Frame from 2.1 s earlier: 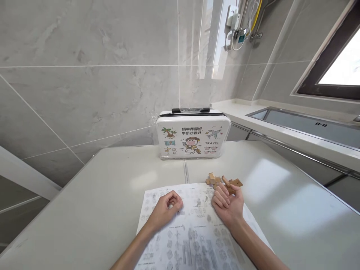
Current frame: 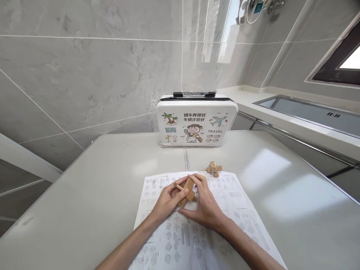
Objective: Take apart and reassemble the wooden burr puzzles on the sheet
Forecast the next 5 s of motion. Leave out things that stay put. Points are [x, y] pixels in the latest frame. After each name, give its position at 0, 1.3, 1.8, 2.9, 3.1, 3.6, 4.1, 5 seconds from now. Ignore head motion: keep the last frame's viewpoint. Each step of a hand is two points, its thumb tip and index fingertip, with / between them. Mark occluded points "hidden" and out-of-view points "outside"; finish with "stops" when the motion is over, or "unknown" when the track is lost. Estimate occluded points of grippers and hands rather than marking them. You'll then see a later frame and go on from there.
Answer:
flat wooden piece with side notch: [187, 193] [197, 183] [181, 201] stops
flat wooden piece with closed slot: [188, 191] [179, 189] [177, 184] [189, 195] [189, 195] [189, 195] [193, 194] [188, 194]
flat wooden piece with cross notch: [183, 191] [175, 189] [174, 185] [180, 190] [180, 190] [180, 189] [173, 182] [173, 201]
left hand: [189, 190]/[190, 178] [174, 177]/[175, 182] [171, 176]/[172, 181] [179, 182]/[175, 189] [178, 181]/[174, 188] [175, 179]/[172, 185] [167, 172]/[166, 179] [176, 183]/[177, 184]
right hand: [183, 207]/[188, 175] [196, 189]/[199, 171] [186, 210]/[183, 186] [187, 206]/[190, 179] [187, 205]/[190, 179] [188, 204]/[190, 179] [191, 201]/[192, 178] [188, 205]/[190, 179]

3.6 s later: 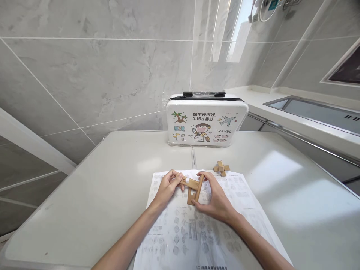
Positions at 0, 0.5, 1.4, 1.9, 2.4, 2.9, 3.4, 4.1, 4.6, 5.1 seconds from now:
small chunky wooden burr puzzle: [221, 168] [221, 168] [221, 168] [221, 168] [221, 168] [221, 168] [220, 170] [205, 172] [192, 183] [193, 186]
flat wooden piece with side notch: [191, 197] [191, 197] [191, 197] [188, 192] [187, 193] [187, 195] [174, 185] [160, 174] stops
flat wooden piece with closed slot: [199, 189] [202, 188] [198, 189] [194, 190] [193, 192] [194, 193] [176, 175] [165, 169] stops
flat wooden piece with cross notch: [190, 184] [182, 177] [182, 195] hidden hidden hidden hidden [156, 179] stops
left hand: [184, 174]/[181, 181] [176, 167]/[175, 175] [184, 179]/[185, 180] [200, 207]/[197, 179] [200, 222]/[198, 178] [200, 211]/[200, 181] [182, 178]/[176, 166] [184, 177]/[184, 174] [193, 187]/[195, 177] [196, 200]/[193, 173]
right hand: [196, 199]/[198, 175] [199, 197]/[200, 174] [195, 200]/[197, 175] [193, 204]/[194, 179] [194, 208]/[194, 177] [200, 186]/[199, 175] [212, 173]/[218, 164] [212, 177]/[207, 173] [202, 195]/[193, 186] [197, 194]/[195, 200]

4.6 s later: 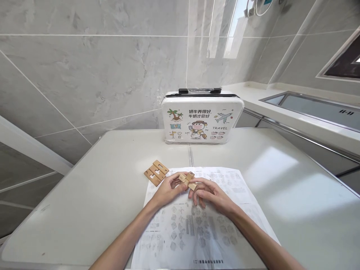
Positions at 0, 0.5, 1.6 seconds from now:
left hand: [188, 185]/[191, 175] [191, 197]/[189, 170] [198, 193]/[190, 178]
right hand: [197, 192]/[188, 183] [192, 191]/[191, 197] [193, 193]/[195, 175]

